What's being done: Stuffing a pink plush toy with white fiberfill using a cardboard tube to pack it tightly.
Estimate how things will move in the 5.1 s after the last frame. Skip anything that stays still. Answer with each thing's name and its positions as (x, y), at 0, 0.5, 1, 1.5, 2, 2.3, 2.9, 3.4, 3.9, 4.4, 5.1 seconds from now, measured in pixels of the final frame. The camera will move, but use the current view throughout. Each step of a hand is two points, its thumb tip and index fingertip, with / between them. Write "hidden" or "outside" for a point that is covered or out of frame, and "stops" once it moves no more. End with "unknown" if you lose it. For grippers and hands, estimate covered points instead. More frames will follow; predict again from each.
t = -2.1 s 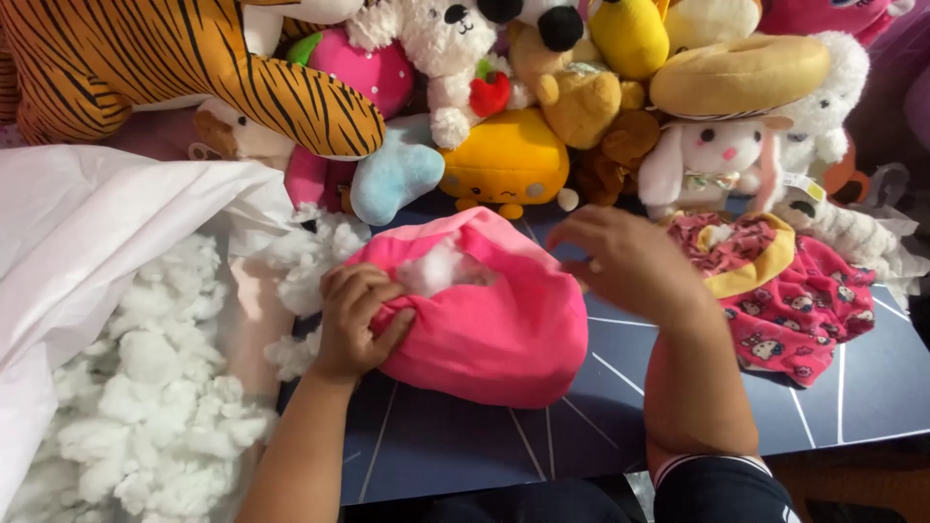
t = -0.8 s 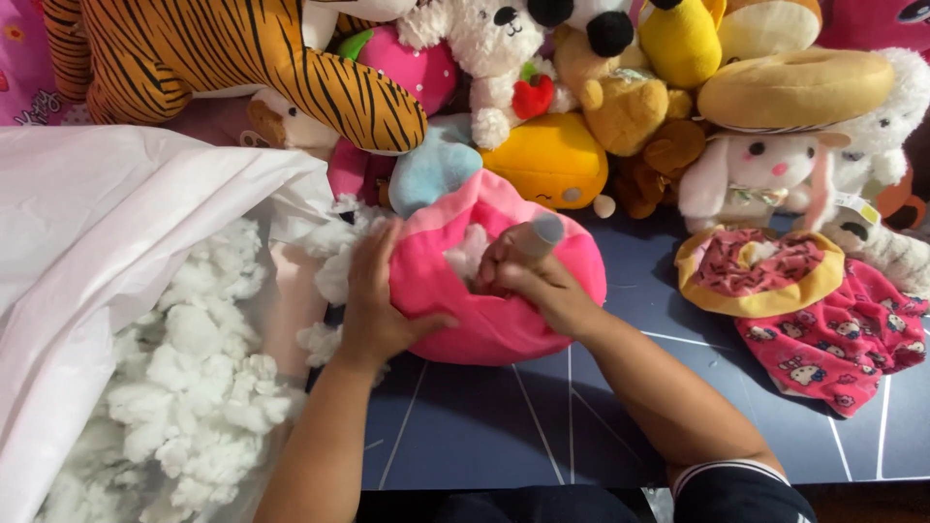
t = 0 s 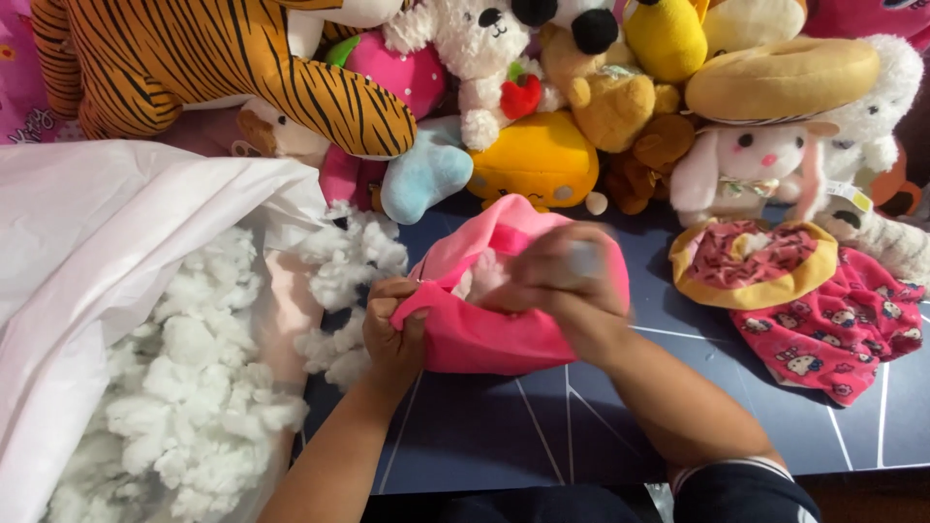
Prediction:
cardboard tube: (549, 278) (533, 275) (574, 247) (529, 291) (528, 276) (549, 276) (515, 261) (517, 272) (515, 281) (513, 280) (616, 260)
left hand: (420, 309)/(409, 311) (417, 309)/(405, 312) (415, 312)/(402, 311) (415, 302)/(403, 305) (424, 314)/(413, 318) (432, 320)/(419, 324) (423, 306)/(409, 311) (427, 309)/(413, 313) (436, 323)/(424, 323) (429, 314)/(413, 322) (420, 307)/(403, 315)
right hand: (513, 294)/(547, 258) (517, 278)/(534, 255) (558, 258)/(561, 243) (486, 309)/(515, 283) (496, 301)/(516, 262) (514, 293)/(536, 265) (513, 278)/(507, 257) (499, 294)/(491, 259) (485, 302)/(506, 262) (488, 301)/(493, 264) (599, 268)/(639, 236)

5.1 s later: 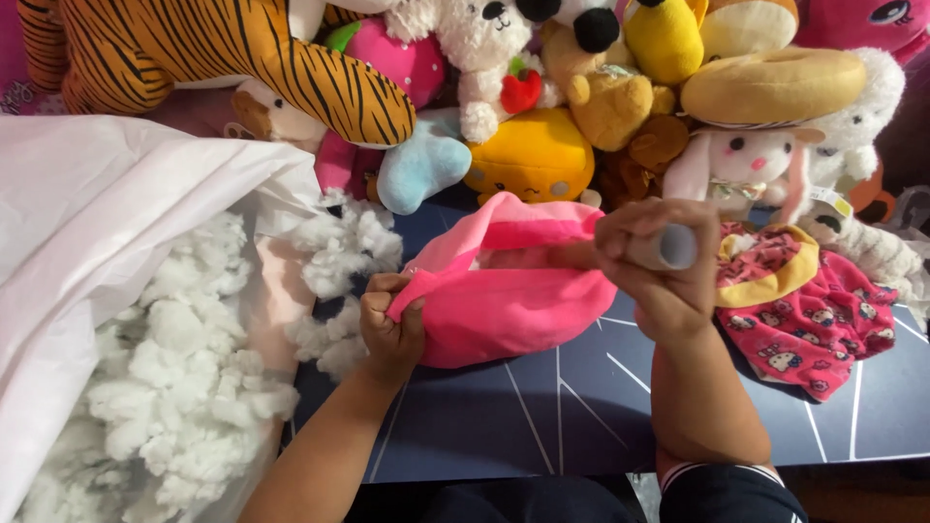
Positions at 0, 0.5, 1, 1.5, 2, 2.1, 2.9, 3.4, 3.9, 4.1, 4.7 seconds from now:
pink cat-face plush toy: (506, 285) (512, 287) (509, 285) (506, 290) (511, 288) (512, 292) (507, 293) (514, 299) (515, 300) (504, 297) (527, 313)
cardboard tube: (618, 251) (618, 269) (585, 288) (580, 277) (594, 251) (542, 232) (582, 275) (592, 228) (547, 246) (570, 264) (637, 245)
left hand: (421, 296)/(403, 304) (433, 312)/(415, 316) (432, 307)/(416, 313) (443, 316)/(424, 319) (434, 308)/(416, 313) (438, 311)/(417, 317) (435, 330)/(432, 325) (468, 336)/(440, 335) (443, 310)/(430, 311) (423, 321)/(409, 315) (562, 433)/(554, 445)
right hand: (601, 259)/(641, 228) (642, 290)/(713, 278) (583, 303)/(646, 271) (577, 288)/(618, 253) (556, 258)/(573, 224) (526, 247)/(525, 211) (585, 299)/(645, 282) (570, 225)/(595, 196) (526, 251)/(536, 228) (617, 264)/(631, 231) (619, 214)/(603, 223)

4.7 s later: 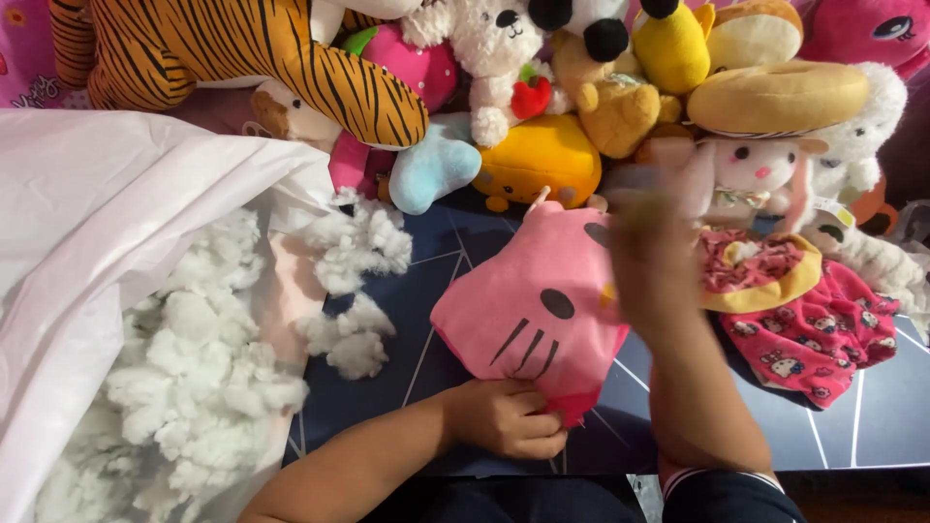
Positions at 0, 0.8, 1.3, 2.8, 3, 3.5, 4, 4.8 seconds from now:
pink cat-face plush toy: (530, 305) (545, 302) (540, 303) (528, 303) (552, 302) (538, 303) (549, 305) (538, 309)
cardboard tube: (639, 240) (535, 296) (566, 236) (591, 223) (542, 297) (586, 232) (565, 256) (597, 224)
left hand: (563, 421)/(555, 434) (536, 346)/(518, 341) (534, 335)/(530, 324) (544, 347)/(540, 339) (546, 347)/(535, 345) (543, 344)/(536, 338) (538, 359)/(516, 319) (540, 355)/(510, 338)
right hand: (622, 209)/(607, 219) (483, 297)/(475, 273) (529, 242)/(530, 206) (564, 220)/(574, 189) (495, 290)/(494, 258) (553, 229)/(561, 203) (540, 257)/(525, 224) (572, 223)/(579, 196)

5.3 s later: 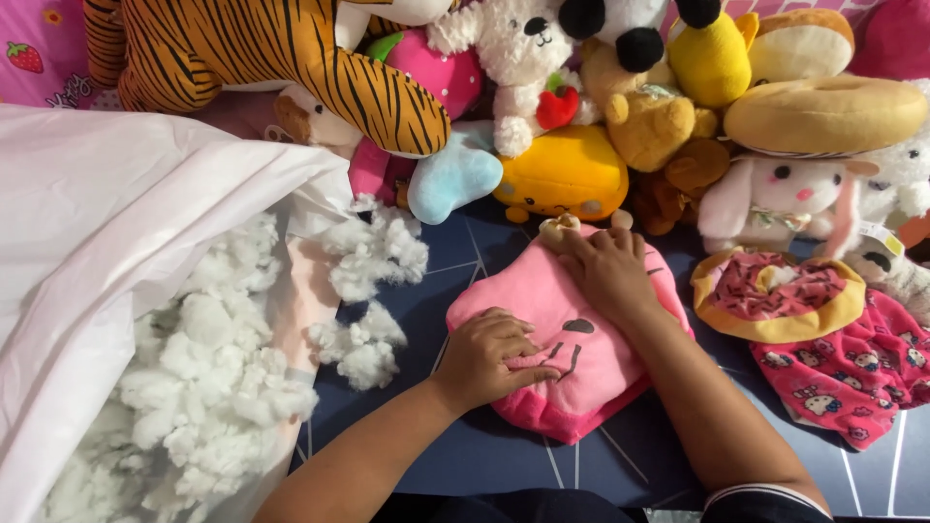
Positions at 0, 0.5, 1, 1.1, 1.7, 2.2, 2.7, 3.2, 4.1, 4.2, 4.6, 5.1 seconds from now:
pink cat-face plush toy: (567, 330) (569, 335) (572, 328) (571, 328) (584, 320) (575, 323) (585, 320) (578, 323) (578, 321) (574, 323) (588, 323) (572, 324)
cardboard tube: (599, 257) (610, 247) (601, 257) (606, 255) (561, 323) (616, 252) (558, 327) (621, 251) (621, 252) (627, 249) (563, 330) (625, 250)
left hand: (561, 370)/(534, 356) (541, 432)/(556, 351) (544, 387)/(539, 359) (540, 402)/(539, 357) (527, 382)/(527, 378) (530, 372)/(529, 366) (528, 376)/(527, 373) (524, 377)/(531, 368) (521, 380)/(528, 373) (522, 379)/(529, 372) (534, 381)/(530, 380) (520, 381)/(525, 374)
right hand: (559, 261)/(563, 234) (588, 253)/(590, 216) (558, 265)/(561, 236) (569, 258)/(576, 228) (513, 324)/(503, 290) (581, 250)/(587, 219) (505, 324)/(502, 289) (583, 250)/(592, 221) (581, 251)/(589, 222) (594, 243)/(605, 213) (503, 324)/(503, 285) (587, 245)/(599, 216)

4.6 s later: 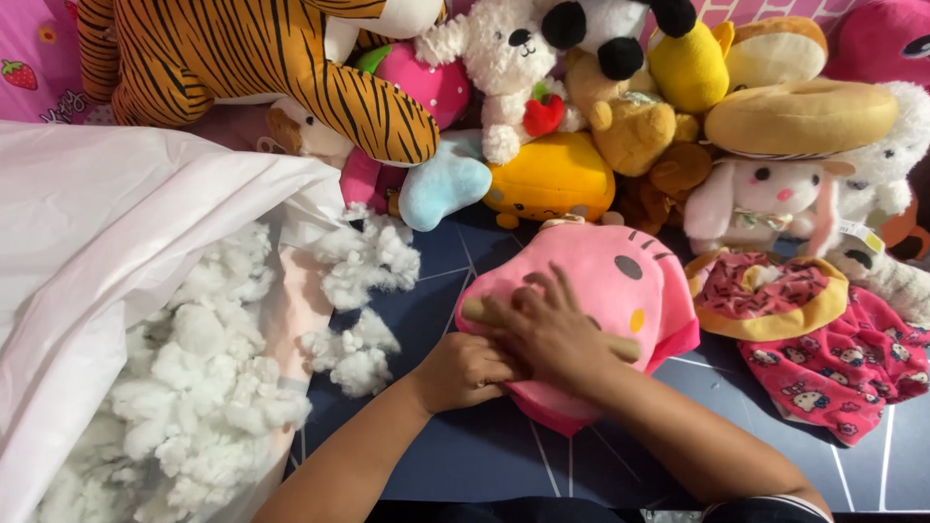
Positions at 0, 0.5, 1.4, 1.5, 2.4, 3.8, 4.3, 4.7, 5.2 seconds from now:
cardboard tube: (552, 330) (613, 251) (597, 262) (608, 253) (614, 252) (554, 326) (617, 252) (545, 338) (614, 258)
left hand: (525, 381)/(521, 380) (512, 382)/(516, 375) (507, 377)/(511, 374) (508, 378)/(512, 375) (504, 374)/(507, 379) (503, 379)/(502, 378) (510, 379)/(508, 376) (502, 379)/(495, 381) (504, 376)/(508, 376)
right hand: (494, 326)/(493, 287) (576, 247)/(587, 219) (554, 261)/(559, 232) (572, 249)/(581, 219) (579, 245)/(590, 219) (507, 328)/(495, 287) (583, 250)/(595, 221) (493, 341)/(481, 304) (576, 255)/(585, 228)

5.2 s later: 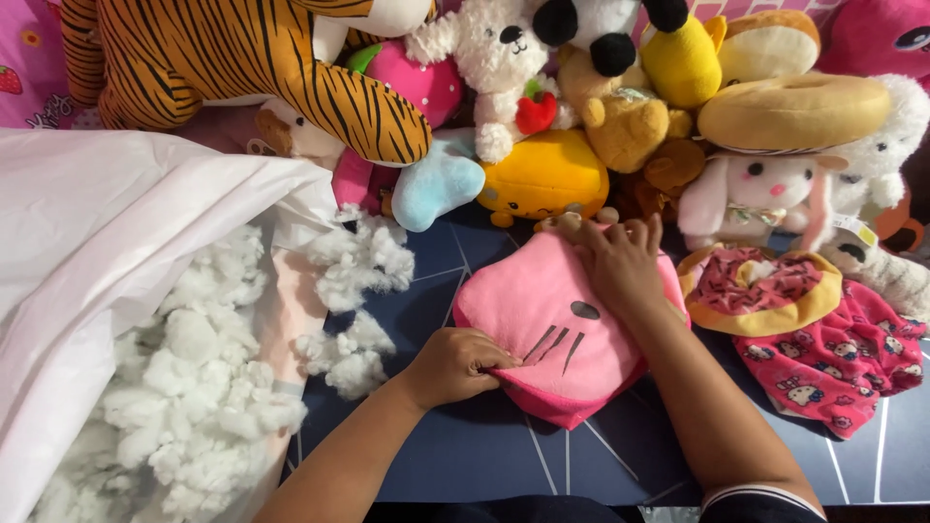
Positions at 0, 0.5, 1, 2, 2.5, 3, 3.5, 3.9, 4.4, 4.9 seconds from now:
pink cat-face plush toy: (561, 327) (575, 321) (559, 324) (567, 321) (562, 328) (575, 320) (561, 322) (548, 325) (546, 302) (537, 310)
cardboard tube: (610, 254) (553, 324) (609, 249) (575, 276) (604, 250) (566, 312) (613, 244) (611, 241) (674, 217) (603, 254)
left hand: (502, 373)/(506, 374) (500, 374)/(499, 376) (504, 371)/(505, 374) (508, 369)/(505, 367) (506, 367)/(504, 364) (497, 372)/(499, 363) (496, 341)/(484, 318) (488, 321)/(456, 274) (542, 415)/(573, 414) (483, 311)/(451, 287)
right hand: (573, 251)/(581, 224) (497, 329)/(495, 285) (571, 247)/(580, 214) (542, 275)/(536, 241) (567, 249)/(571, 219) (526, 307)/(506, 275) (577, 250)/(605, 224) (590, 261)/(600, 220) (651, 240)/(689, 187) (579, 269)/(588, 243)

